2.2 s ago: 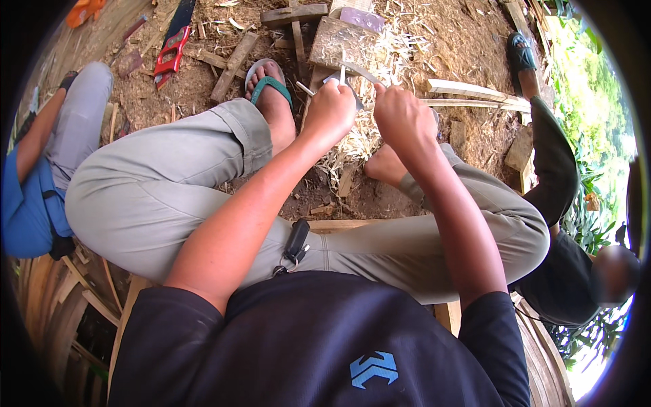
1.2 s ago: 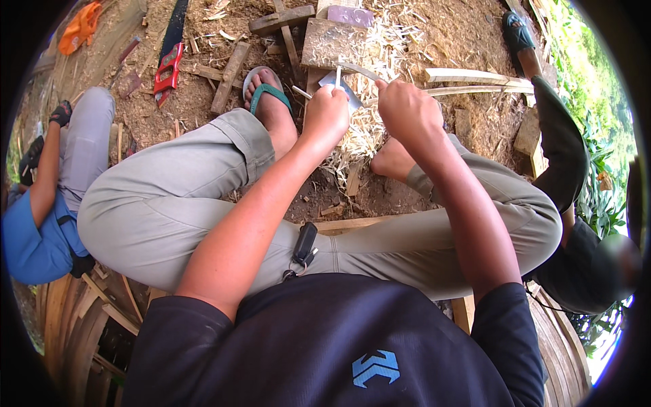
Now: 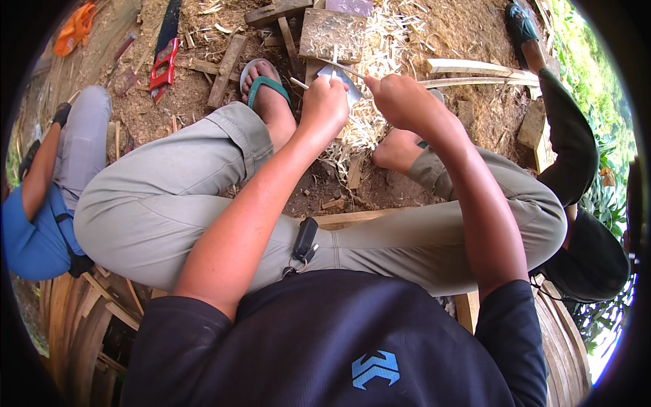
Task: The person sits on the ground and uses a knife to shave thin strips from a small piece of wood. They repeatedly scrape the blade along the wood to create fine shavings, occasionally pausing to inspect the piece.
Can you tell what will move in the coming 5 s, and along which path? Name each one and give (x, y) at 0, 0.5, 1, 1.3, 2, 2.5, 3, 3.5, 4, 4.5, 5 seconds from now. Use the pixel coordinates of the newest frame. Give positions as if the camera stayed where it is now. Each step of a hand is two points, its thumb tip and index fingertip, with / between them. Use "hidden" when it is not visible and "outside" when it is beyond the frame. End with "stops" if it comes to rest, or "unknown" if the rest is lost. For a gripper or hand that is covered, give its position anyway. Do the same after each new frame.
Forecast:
curved knife with wooden handle: (361, 76) (362, 72) (372, 64) (361, 78) (362, 76) (364, 78) (362, 80) (361, 80) (366, 74) (373, 50) (348, 55)
pale thin whittled stick: (334, 74) (334, 75) (333, 73) (332, 72) (333, 73) (332, 73) (331, 72) (331, 73) (331, 73) (321, 56) (301, 43)
left hand: (333, 80)/(342, 91) (335, 80)/(338, 92) (333, 82)/(342, 90) (335, 81)/(342, 90) (335, 82)/(341, 90) (334, 82)/(339, 91) (334, 81)/(336, 89) (336, 81)/(336, 89) (334, 83)/(338, 90) (345, 60)/(337, 78) (350, 56)/(321, 60)
right hand: (370, 84)/(382, 93) (368, 85)/(385, 99) (373, 74)/(384, 84) (372, 91)/(381, 96) (369, 87)/(383, 102) (364, 89)/(380, 105) (367, 97)/(385, 111) (367, 93)/(381, 106) (366, 84)/(380, 99) (367, 65)/(377, 68) (342, 82)/(353, 82)

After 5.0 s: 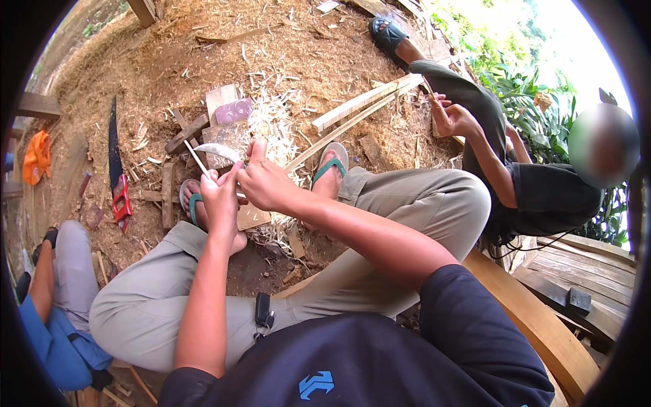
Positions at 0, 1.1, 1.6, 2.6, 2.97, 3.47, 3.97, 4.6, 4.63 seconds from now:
curved knife with wooden handle: (238, 160) (236, 167) (239, 167) (244, 164) (246, 165) (252, 165) (262, 141) (258, 170) (258, 171)
pale thin whittled stick: (202, 167) (195, 166) (200, 165) (207, 161) (209, 162) (215, 159) (225, 165) (231, 169) (231, 170)
slender brownish pointed stick: (429, 90) (482, 44) (473, 53) (479, 74) (485, 79) hidden hidden hidden hidden
left hand: (238, 162)/(221, 173) (235, 165)/(216, 174) (238, 166)/(219, 175) (246, 165)/(226, 171) (247, 167)/(227, 172) (251, 168)/(230, 174) (239, 168)/(238, 178) (230, 178)/(246, 189) (230, 178)/(246, 189)
right hand: (241, 184)/(251, 179) (474, 49)/(465, 45) (467, 51)/(460, 50) (472, 76)/(474, 76) (479, 83)/(480, 77) (310, 91)/(335, 67) (255, 149)/(266, 155) (270, 178)/(267, 171) (272, 179)/(267, 171)

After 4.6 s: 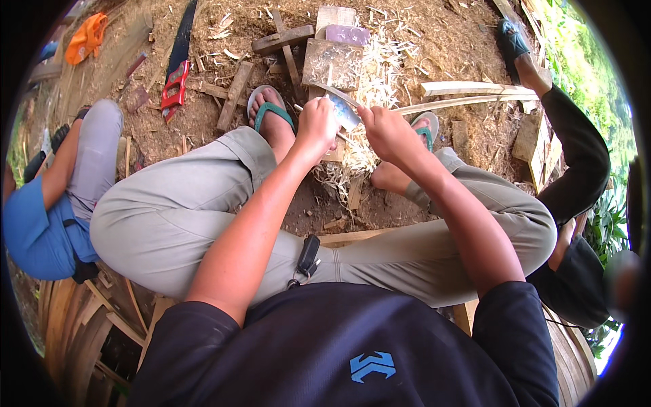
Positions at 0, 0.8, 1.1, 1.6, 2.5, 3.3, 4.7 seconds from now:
curved knife with wooden handle: (356, 105) (351, 104) (347, 94) (354, 110) (356, 110) (361, 97) (361, 98)
right hand: (368, 120)/(364, 109) (355, 114)/(368, 127) (350, 102)/(361, 116) (356, 123)/(369, 129) (359, 121)/(375, 129) (363, 107)/(376, 117) (365, 104)/(373, 119)

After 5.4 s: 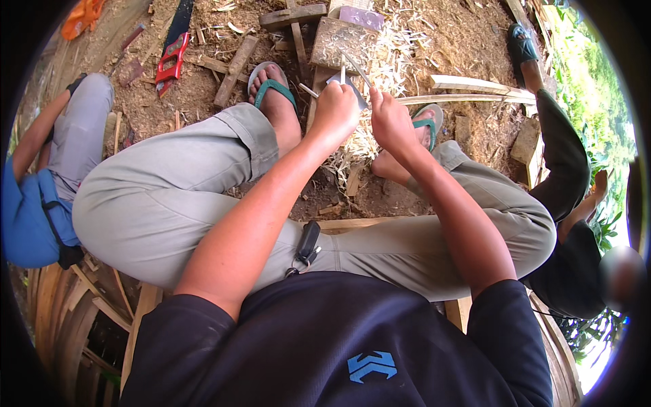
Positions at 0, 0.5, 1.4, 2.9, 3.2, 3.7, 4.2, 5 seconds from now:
curved knife with wooden handle: (370, 85) (363, 91) (407, 51) (386, 38) (383, 41) (426, 37) (408, 64) (393, 58)
pale thin whittled stick: (343, 78) (342, 78) (364, 59) (312, 38) (314, 38) (321, 40) (354, 56) (320, 47)
purple sandpaper piece with pale back: (361, 18) (361, 18) (361, 18) (361, 18) (364, 17) (366, 10) (389, 28) (389, 28)
left hand: (343, 85)/(344, 97) (344, 84)/(344, 97) (359, 72)/(365, 88) (316, 57)/(328, 65) (318, 56)/(331, 65) (321, 58)/(332, 69) (348, 73)/(355, 84) (326, 48)/(325, 42)
right hand: (374, 90)/(377, 108) (370, 92)/(373, 109) (389, 59)/(393, 63) (389, 49)/(393, 44) (385, 46)/(387, 42) (426, 43)/(428, 47) (395, 67)/(392, 86) (355, 87)/(377, 85)

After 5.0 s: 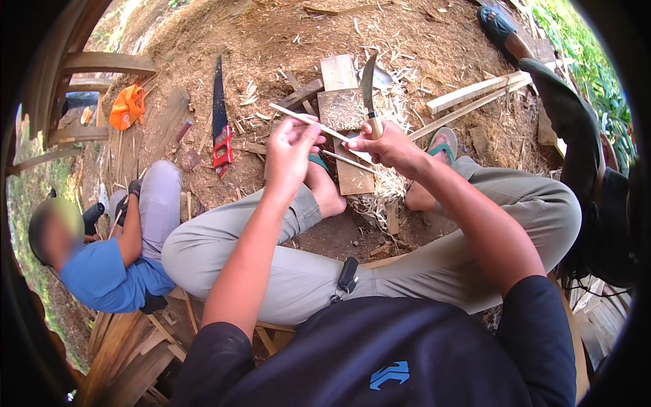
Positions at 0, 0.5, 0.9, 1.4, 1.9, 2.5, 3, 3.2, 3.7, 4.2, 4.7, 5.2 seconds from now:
curved knife with wooden handle: (371, 110) (384, 108) (352, 125) (344, 136) (350, 143) (345, 137) (335, 131) (335, 130) (349, 119) (394, 101) (373, 105) (358, 136)
pale thin whittled stick: (313, 124) (316, 115) (320, 115) (319, 114) (323, 117) (321, 117) (317, 114) (317, 114) (310, 112) (344, 123) (348, 140) (326, 142)
left hand: (316, 125)/(316, 119) (292, 109)/(292, 106) (306, 111)/(302, 105) (311, 115)/(305, 108) (315, 119)/(307, 119) (307, 117)/(297, 120) (297, 116)/(288, 117) (296, 115)/(287, 115) (293, 111)/(285, 109) (343, 129)/(335, 129) (351, 142)/(358, 159) (325, 139)/(328, 152)
right hand: (350, 145)/(368, 136) (367, 127)/(378, 134) (355, 132)/(362, 145) (352, 149)/(357, 157) (352, 167)/(360, 171) (356, 174)/(357, 172) (347, 177)/(344, 162) (343, 174)/(342, 158) (350, 132)/(355, 144) (366, 108)/(362, 118) (352, 127)/(356, 131) (361, 142)/(373, 152)

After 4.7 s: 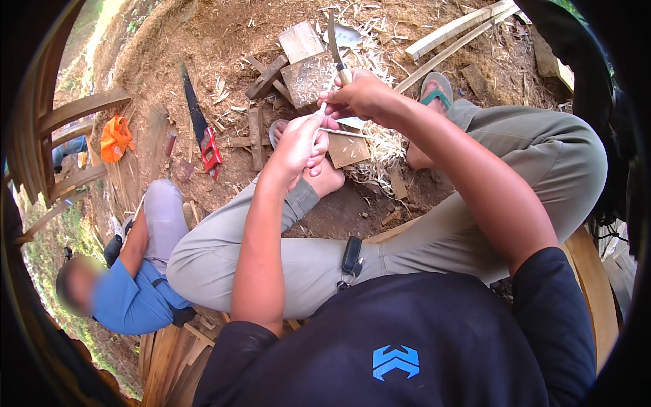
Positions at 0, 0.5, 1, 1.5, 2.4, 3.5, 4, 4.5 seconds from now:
curved knife with wooden handle: (340, 65) (332, 103) (332, 117) (328, 116) (338, 113) (344, 113) (342, 94) (346, 112)
pale thin whittled stick: (320, 111) (298, 118) (301, 113) (298, 113) (302, 112) (306, 110) (310, 109) (312, 109)
left hand: (321, 112)/(335, 128) (297, 115)/(303, 129) (301, 117)/(307, 129) (299, 116)/(303, 127) (304, 117)/(310, 126) (310, 115)/(317, 124) (315, 114)/(323, 122) (317, 117)/(322, 123)
right hand: (322, 95)/(328, 98) (336, 109)/(354, 116) (338, 130)/(358, 132) (330, 123)/(352, 129) (354, 131)/(361, 130) (347, 122)/(367, 128) (344, 102)/(363, 107) (351, 117)/(374, 122)

